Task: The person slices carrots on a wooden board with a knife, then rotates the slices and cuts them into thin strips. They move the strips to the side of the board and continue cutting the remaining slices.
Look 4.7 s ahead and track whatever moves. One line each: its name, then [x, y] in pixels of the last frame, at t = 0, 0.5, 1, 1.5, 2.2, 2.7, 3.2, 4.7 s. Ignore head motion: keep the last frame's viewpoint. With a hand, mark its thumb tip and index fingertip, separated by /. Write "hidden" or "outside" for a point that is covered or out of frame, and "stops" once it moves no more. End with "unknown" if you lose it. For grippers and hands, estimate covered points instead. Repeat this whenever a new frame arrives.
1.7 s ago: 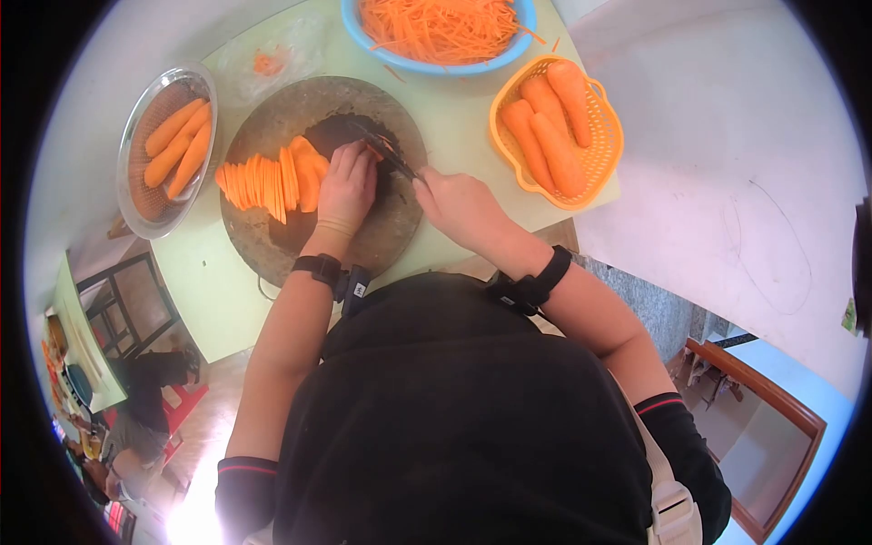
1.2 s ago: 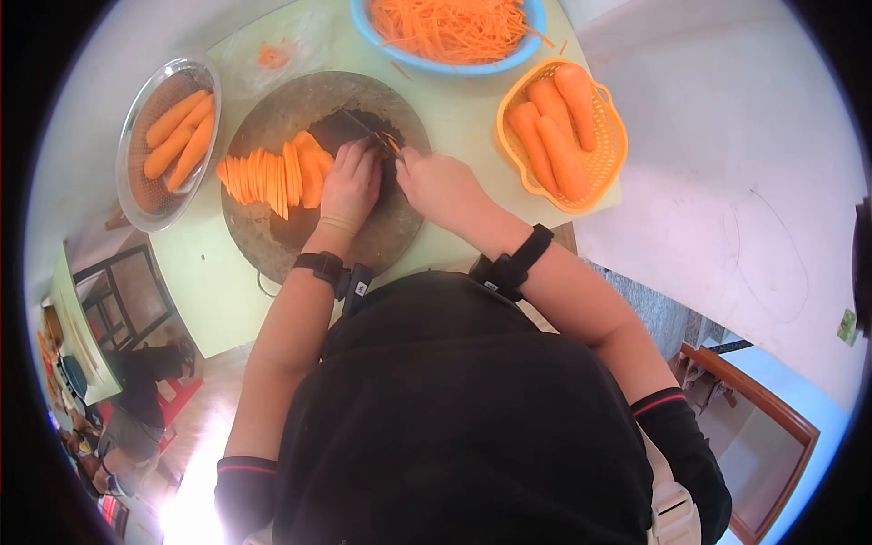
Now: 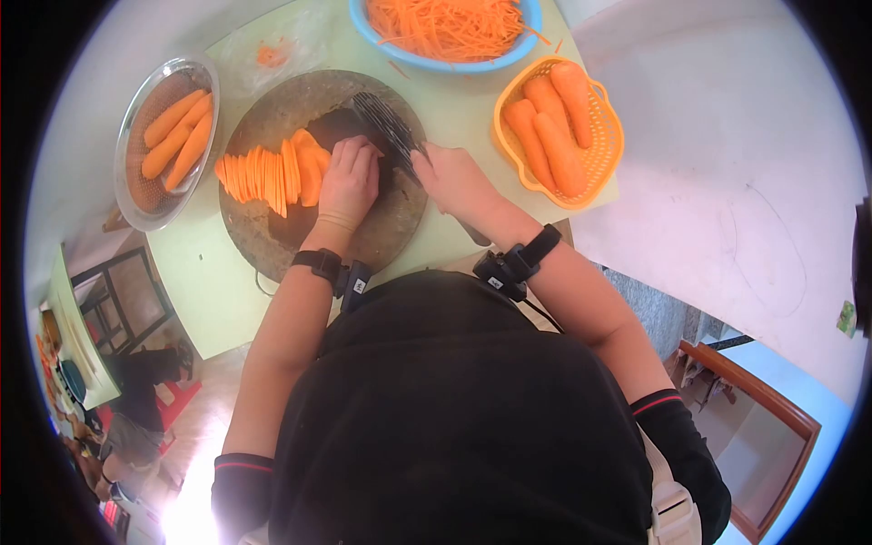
kitchen knife with dark blade: [396, 139] [390, 154] [393, 144] [389, 154] [401, 157] [402, 158] [402, 164] [395, 162]
right hand: [414, 157]/[422, 169] [412, 182]/[426, 187] [415, 167]/[424, 172] [410, 184]/[424, 187] [423, 183]/[436, 192] [422, 188]/[435, 196] [424, 190]/[439, 197] [418, 186]/[435, 190]

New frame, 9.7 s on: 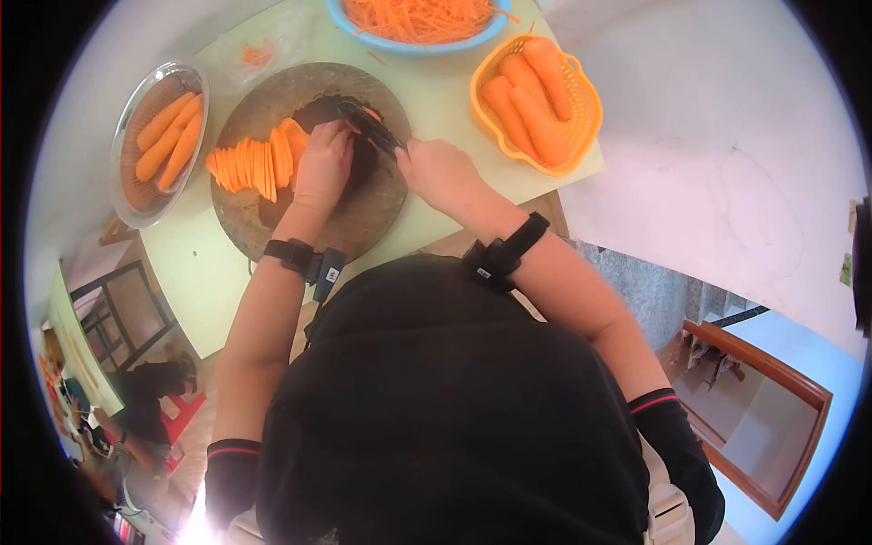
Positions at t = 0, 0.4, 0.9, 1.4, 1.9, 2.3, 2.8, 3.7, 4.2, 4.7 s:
kitchen knife with dark blade: [377, 134] [378, 132] [379, 130] [374, 135] [376, 140] [386, 133] [406, 127] [387, 168] [387, 150] [391, 145]
left hand: [349, 143]/[352, 130] [349, 148]/[351, 129] [349, 150]/[351, 129] [348, 152]/[351, 128] [349, 153]/[351, 128] [349, 153]/[351, 129] [356, 135]/[349, 114] [295, 122]/[294, 103] [309, 164]/[325, 137] [283, 126]/[273, 118]
right hand: [399, 152]/[414, 165] [401, 153]/[416, 166] [402, 152]/[419, 165] [397, 160]/[413, 172] [389, 165]/[407, 175] [405, 155]/[421, 171] [419, 151]/[430, 174] [409, 195]/[415, 184] [405, 169]/[412, 174] [417, 162]/[420, 173]

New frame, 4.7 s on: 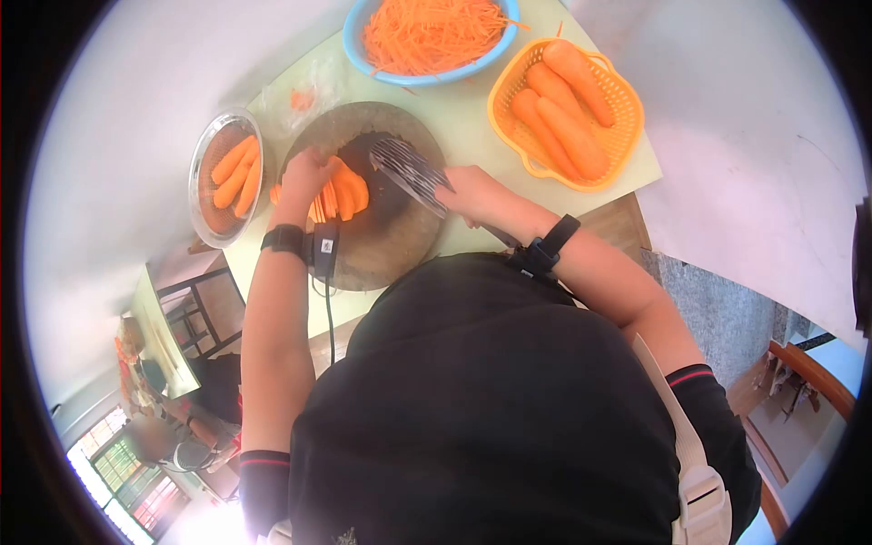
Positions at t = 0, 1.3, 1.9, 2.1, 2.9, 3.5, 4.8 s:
kitchen knife with dark blade: [416, 177] [412, 164] [415, 163] [417, 163] [406, 171] [402, 188] [398, 176]
small stack of carrot slices: hidden [394, 194] [389, 196] [389, 196] [389, 179] stops
bunch of broad carrot slices: [349, 192] [353, 185] [344, 194] [357, 200] [343, 216] stops
left hand: [329, 163]/[320, 156] [390, 197]/[384, 173] [369, 191]/[372, 172] [354, 198]/[357, 181] [395, 201]/[393, 188] [395, 193]/[393, 176] [397, 197]/[392, 177]
right hand: [440, 191]/[448, 200] [437, 184]/[452, 185] [439, 181]/[455, 181] [442, 181]/[458, 182] [424, 195]/[436, 183] [420, 208]/[431, 194] [418, 196]/[427, 185]

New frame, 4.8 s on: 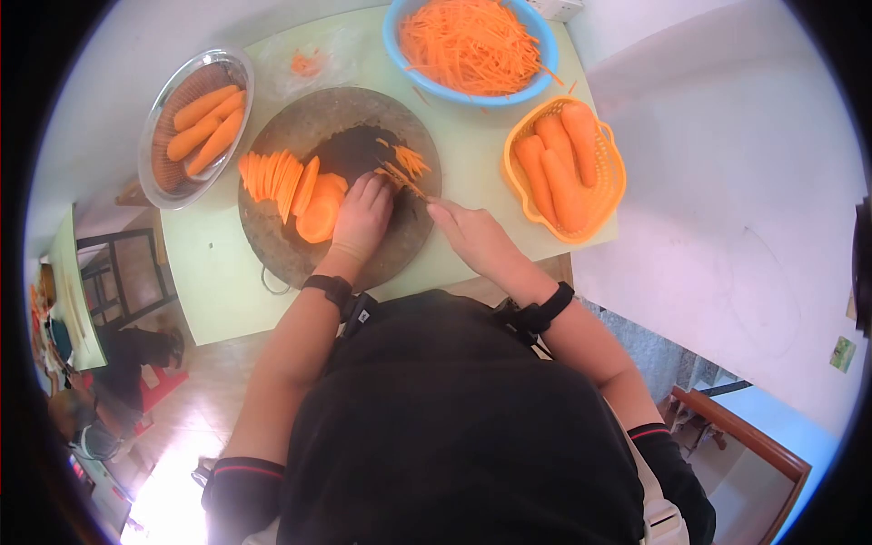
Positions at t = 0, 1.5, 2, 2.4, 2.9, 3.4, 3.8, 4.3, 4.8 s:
kitchen knife with dark blade: [409, 185] [411, 195] [404, 188] [410, 194] [396, 193] [411, 186] [402, 194] [388, 186] [404, 191]
right hand: [431, 212]/[432, 202] [438, 221]/[438, 216] [425, 205]/[428, 200] [435, 212]/[432, 215] [415, 216]/[423, 211] [429, 201]/[424, 204] [424, 214]/[428, 212] [411, 212]/[416, 205] [422, 204]/[422, 203]

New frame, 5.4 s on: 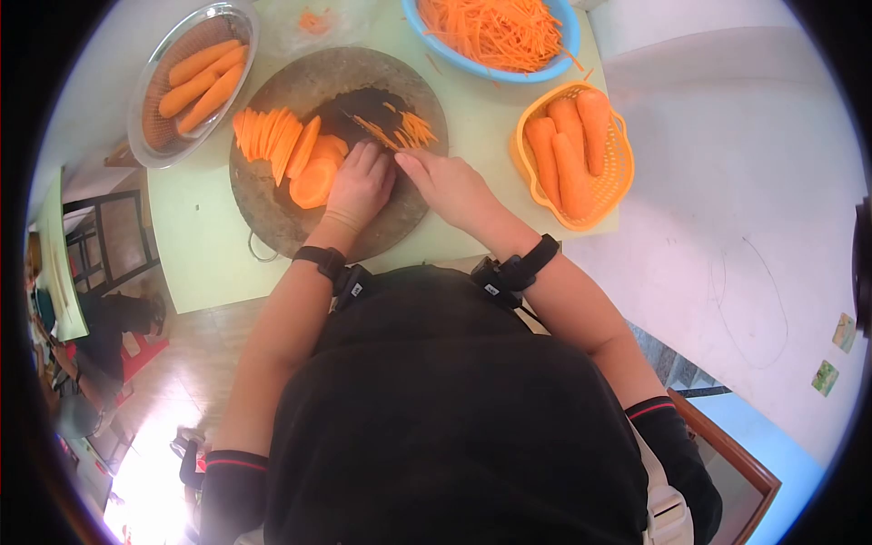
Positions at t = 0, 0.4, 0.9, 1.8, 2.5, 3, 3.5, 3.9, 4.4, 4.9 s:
kitchen knife with dark blade: [381, 140] [407, 147] [398, 154] [409, 156] [412, 143] [405, 154] [409, 146] [400, 130] [412, 168] [388, 148]
right hand: [403, 158]/[404, 163] [437, 157]/[425, 176] [420, 173]/[422, 176] [430, 174]/[426, 176] [440, 142]/[437, 184] [429, 167]/[427, 178] [425, 146]/[425, 182] [423, 152]/[431, 157] [437, 201]/[446, 198] [416, 182]/[419, 170]

